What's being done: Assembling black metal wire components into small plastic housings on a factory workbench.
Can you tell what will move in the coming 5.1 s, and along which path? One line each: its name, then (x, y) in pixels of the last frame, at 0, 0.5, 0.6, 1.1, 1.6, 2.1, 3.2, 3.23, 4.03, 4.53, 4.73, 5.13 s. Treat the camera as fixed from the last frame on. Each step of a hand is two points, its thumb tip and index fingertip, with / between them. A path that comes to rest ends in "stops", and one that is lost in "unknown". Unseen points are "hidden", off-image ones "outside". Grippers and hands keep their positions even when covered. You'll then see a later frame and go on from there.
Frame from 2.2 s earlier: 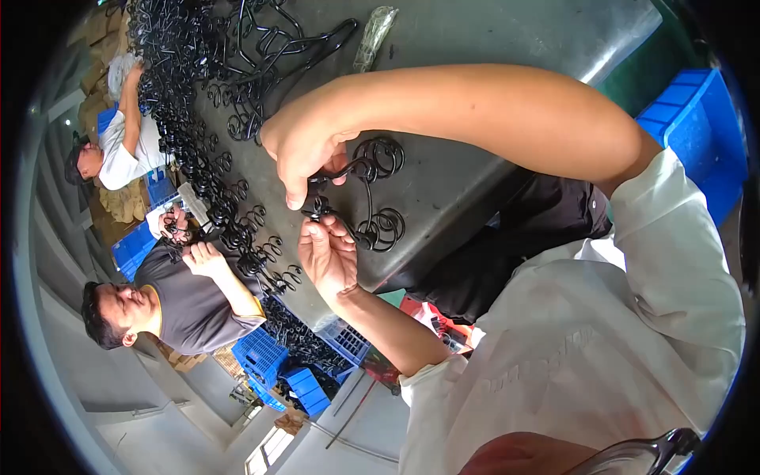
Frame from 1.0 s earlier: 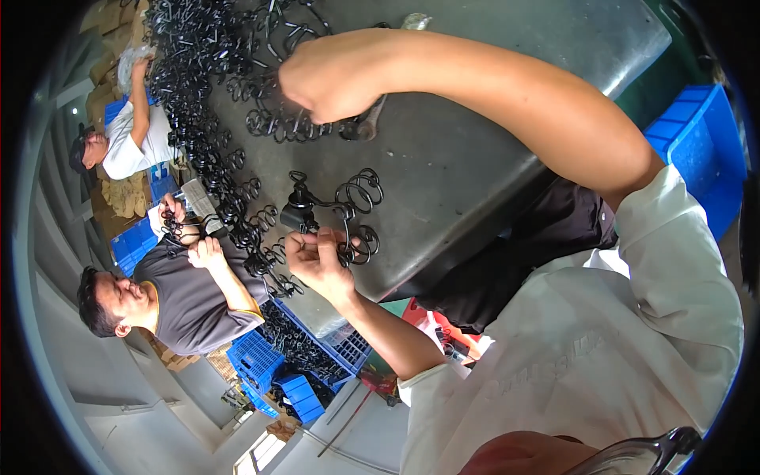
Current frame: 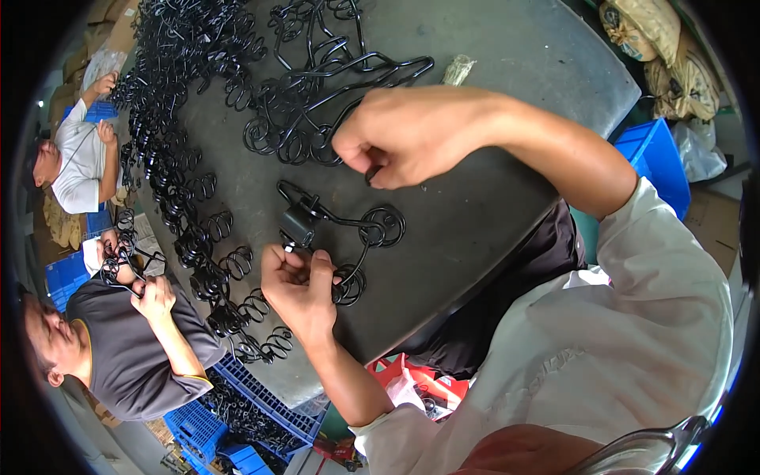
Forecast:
small round black clamp plate: (373, 176) (324, 188) (320, 198) (321, 207) stops
right hand: (389, 178)/(377, 163) (348, 190)/(325, 179) (352, 193)/(323, 186) (341, 202)/(322, 190) (360, 181)/(339, 187) (385, 139)/(374, 121) (328, 190)/(342, 180) (324, 192)/(343, 180) (330, 197)/(345, 190) (316, 192)/(349, 188) stops

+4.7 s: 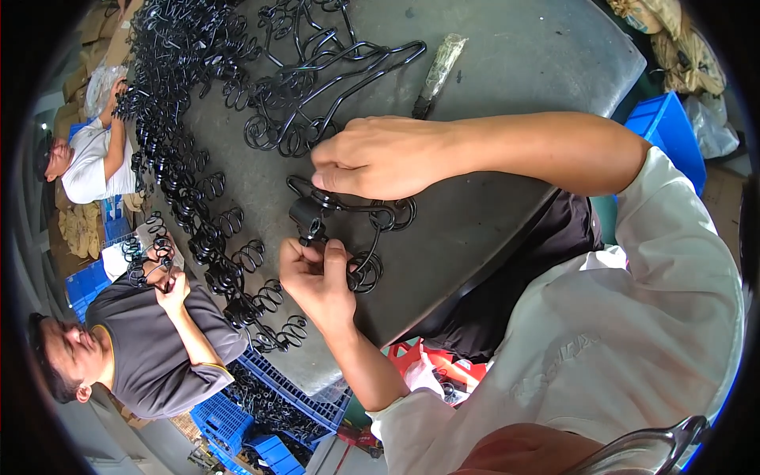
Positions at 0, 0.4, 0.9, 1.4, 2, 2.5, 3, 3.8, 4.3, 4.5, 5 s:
black wire saddle frame with coil springs: (355, 222) (356, 222) (358, 221) (361, 222) (353, 222) (307, 215) (315, 204) (299, 220) (300, 232) (300, 228) (339, 203)
black cylindrical clamp with bolt: (306, 214) (309, 216) (311, 215) (315, 211) (308, 217) (314, 239) (327, 230) (257, 239) (243, 235) (247, 237) (313, 214)
small round black clamp plate: (325, 198) (328, 198) (329, 197) (334, 196) (322, 199) (314, 208) (326, 198) (263, 211) (253, 211) (258, 210) (321, 189)
wrench with taped handle: (438, 76) (438, 76) (438, 76) (438, 76) (438, 76) (438, 76) (438, 76) (398, 113) (326, 140) (373, 136) (380, 145)
small dark nut: hidden hidden hidden hidden hidden hidden (330, 189) (266, 203) (255, 205) (261, 203) hidden
left hand: (333, 238)/(317, 260) (335, 237)/(319, 259) (336, 237)/(320, 259) (337, 236)/(323, 255) (332, 238)/(324, 249) (320, 247)/(307, 237) (322, 241)/(317, 236) (277, 254)/(291, 245) (264, 256)/(286, 244) (270, 254)/(290, 244) (325, 231)/(332, 226)
right hand: (320, 184)/(349, 177) (322, 181)/(354, 175) (328, 176)/(344, 171) (352, 188)/(351, 179) (342, 195)/(341, 182) (336, 209)/(325, 190) (376, 178)/(380, 148) (417, 115)/(408, 104) (334, 136)/(333, 122) (382, 128)/(383, 117) (312, 185)/(349, 169)

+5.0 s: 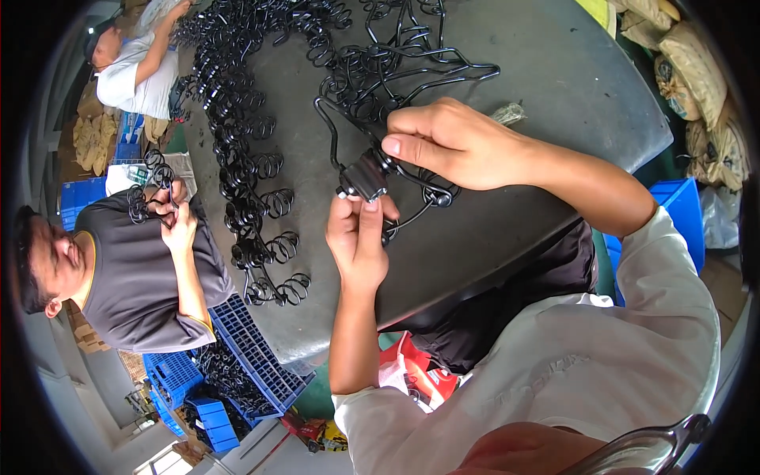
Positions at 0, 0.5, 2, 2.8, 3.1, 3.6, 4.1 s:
black wire saddle frame with coil springs: (392, 176) (389, 175) (387, 185) (395, 186) (397, 191) (401, 197) (395, 184)
black cylindrical clamp with bolt: (365, 178) (380, 176) (352, 173) (351, 170) (360, 169) (365, 174) (362, 179)
wrench with taped handle: (457, 133) (457, 133) (490, 123) stops
left hand: (372, 196)/(378, 195) (384, 192)/(360, 184) stops
right hand: (386, 146)/(416, 148) (389, 143)/(421, 153) (383, 156)/(380, 149) (361, 156)/(377, 148) (362, 183)/(368, 151) (380, 182)/(367, 147) (393, 151)/(386, 144)

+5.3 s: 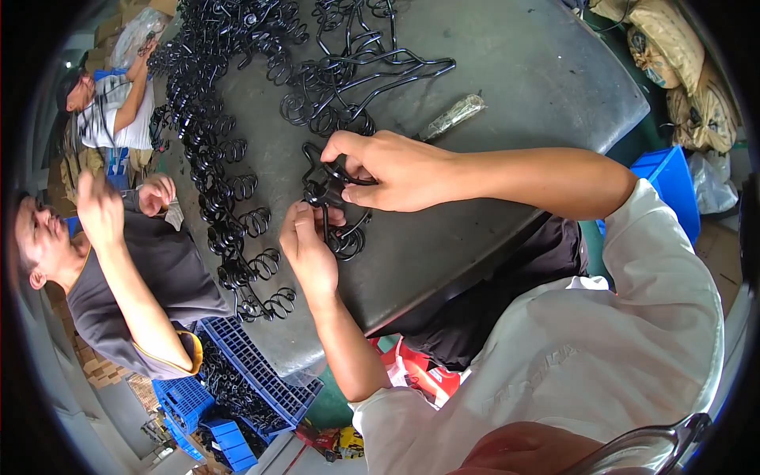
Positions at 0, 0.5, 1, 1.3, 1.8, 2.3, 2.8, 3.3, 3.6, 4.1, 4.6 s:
black cylindrical clamp with bolt: (332, 190) (333, 192) (332, 184) (330, 186) (323, 190) (318, 198) (322, 201) (323, 190) (328, 194) stops
small dark nut: hidden hidden (343, 168) (367, 218) stops
left hand: (303, 204)/(326, 207) (304, 204)/(324, 205) (305, 200)/(307, 192) (305, 203)/(308, 195) (300, 213)/(304, 209) (339, 190)/(308, 182) (347, 191)/(325, 190) (314, 201)/(322, 193) (314, 195)/(322, 190) (312, 217)/(302, 192) (309, 212)/(302, 196)
right hand: (353, 194)/(334, 160) (350, 179)/(331, 163) (350, 166)/(337, 158) (354, 172)/(333, 155) (361, 186)/(330, 169) (359, 184)/(331, 168) (362, 183)/(324, 162) (364, 184)/(323, 163) (348, 194)/(315, 165) (346, 201)/(310, 178) (341, 195)/(312, 181)

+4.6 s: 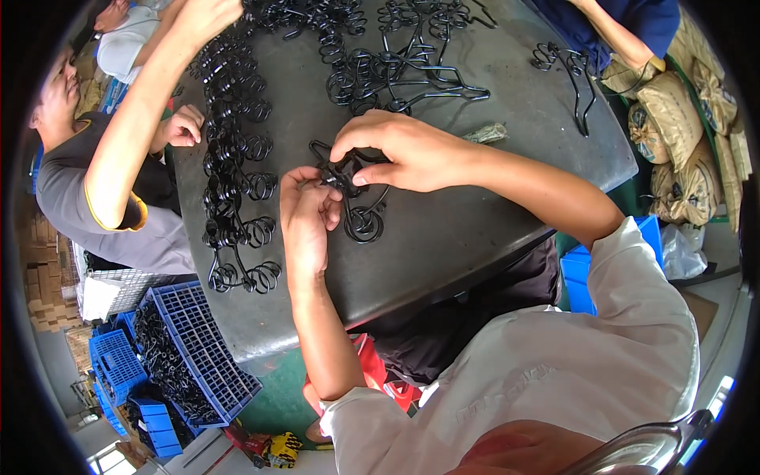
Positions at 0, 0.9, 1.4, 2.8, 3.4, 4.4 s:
black cylindrical clamp with bolt: (348, 176) (344, 150) (358, 104) (347, 154) (356, 154) (347, 165)
left hand: (322, 187)/(317, 171) (310, 190)/(322, 188) (297, 188)/(309, 188) (314, 181)/(328, 186) stops
right hand: (362, 178)/(339, 156) (354, 158)/(325, 142) (369, 86)/(359, 97) (357, 174)/(337, 140) (370, 170)/(339, 139) (368, 163)/(338, 137)

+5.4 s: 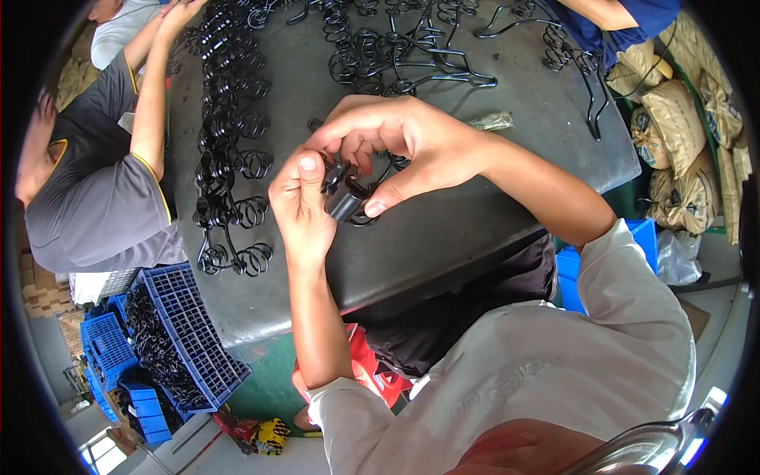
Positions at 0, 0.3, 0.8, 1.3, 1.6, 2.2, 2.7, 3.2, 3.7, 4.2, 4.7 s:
black wire saddle frame with coil springs: (366, 180) (369, 175) (374, 163) stops
black cylindrical clamp with bolt: (344, 196) (345, 190) (336, 125) (325, 113) (332, 103) (328, 116) (328, 121) (333, 126) (336, 134) (336, 134) (323, 134)
left hand: (305, 151)/(338, 155) (307, 135)/(336, 157) (304, 130)/(314, 117) (316, 140)/(314, 112) (320, 126)/(323, 100) (319, 140)/(313, 113) (317, 146)/(313, 117) (339, 146)/(321, 127) (351, 157)/(325, 133) (346, 156)/(327, 134) (326, 147)/(311, 136)
right hand: (371, 213)/(318, 156) (375, 207)/(331, 147) (356, 156)/(343, 98) (347, 105)/(358, 97) (360, 107)/(346, 88) (364, 120)/(351, 96) (362, 117)/(342, 97) (362, 123)/(345, 108) (371, 140)/(350, 117) (368, 136)/(364, 125) (346, 124)/(350, 122)

